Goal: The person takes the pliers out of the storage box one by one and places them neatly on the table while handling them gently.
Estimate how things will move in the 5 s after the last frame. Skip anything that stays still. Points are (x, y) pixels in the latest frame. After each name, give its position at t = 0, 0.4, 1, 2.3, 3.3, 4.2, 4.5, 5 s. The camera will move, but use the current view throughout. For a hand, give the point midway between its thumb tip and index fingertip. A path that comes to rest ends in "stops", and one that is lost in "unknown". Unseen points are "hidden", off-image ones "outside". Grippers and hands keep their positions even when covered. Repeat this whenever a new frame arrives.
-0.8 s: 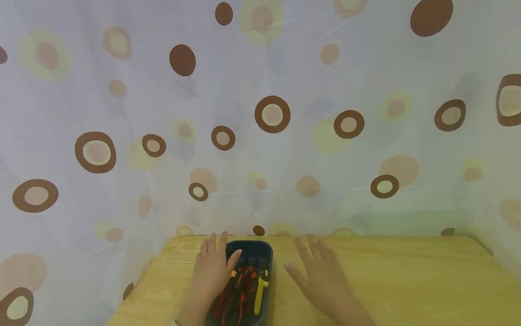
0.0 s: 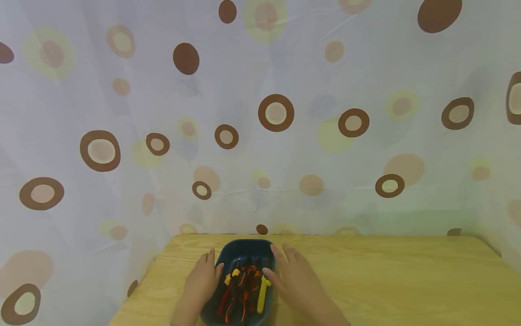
left hand: (225, 254) (224, 261) (224, 272) stops
right hand: (273, 253) (270, 257) (264, 265) (265, 280) (262, 286) (266, 271) stops

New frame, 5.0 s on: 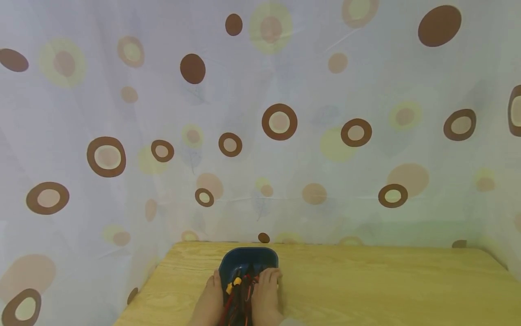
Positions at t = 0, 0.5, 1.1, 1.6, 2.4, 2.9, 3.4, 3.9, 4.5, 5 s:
yellow-handled needle-nose pliers: hidden hidden (267, 266) (279, 256) (296, 280) (295, 291) (294, 291) (293, 293) stops
right hand: (266, 283) (269, 283) (269, 275) (281, 259) (295, 283) (294, 291) (293, 297) (292, 301) stops

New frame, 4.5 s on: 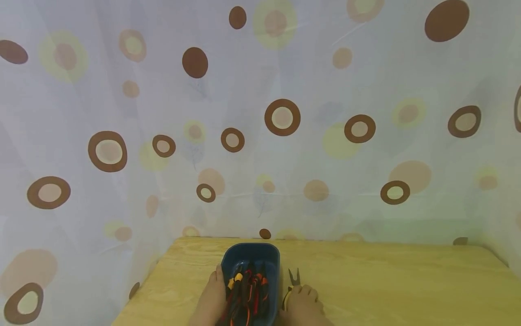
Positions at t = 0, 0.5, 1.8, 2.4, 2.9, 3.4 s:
right hand: (295, 298) (297, 299) (262, 264) unknown

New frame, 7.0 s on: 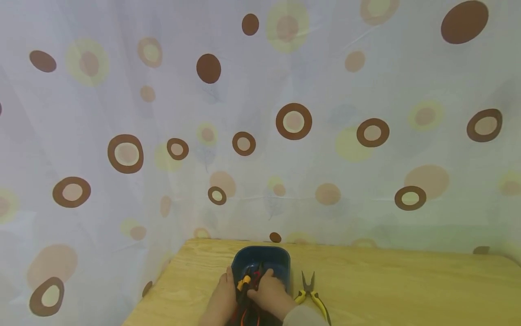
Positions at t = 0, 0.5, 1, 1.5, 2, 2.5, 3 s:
orange and black needle-nose pliers: (265, 276) (264, 275) (273, 273) (308, 268) (337, 277) (344, 292) (347, 294)
right hand: (267, 277) (264, 276) (275, 270) (308, 261) (333, 277) (341, 288) (341, 294)

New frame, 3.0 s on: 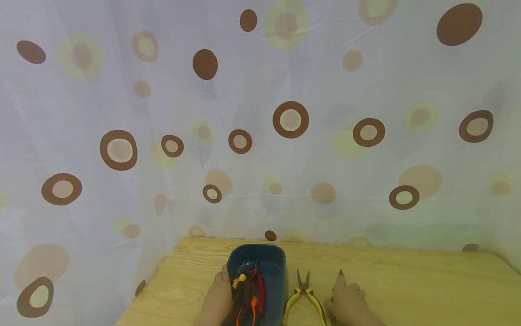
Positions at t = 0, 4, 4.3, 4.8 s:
right hand: (336, 291) (318, 288) (303, 276) (274, 270)

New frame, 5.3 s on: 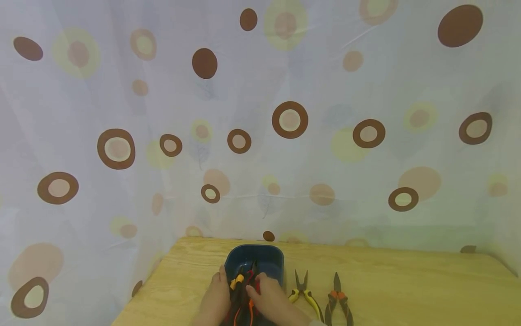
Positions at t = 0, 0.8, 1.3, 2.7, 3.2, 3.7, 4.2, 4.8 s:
red and black combination pliers: (255, 283) (255, 283) (254, 278) (252, 279) (250, 277) (262, 277) (285, 278) (312, 281)
right hand: (257, 279) (247, 282) (247, 283) (248, 275) (246, 271) (257, 272) (279, 276) (305, 282)

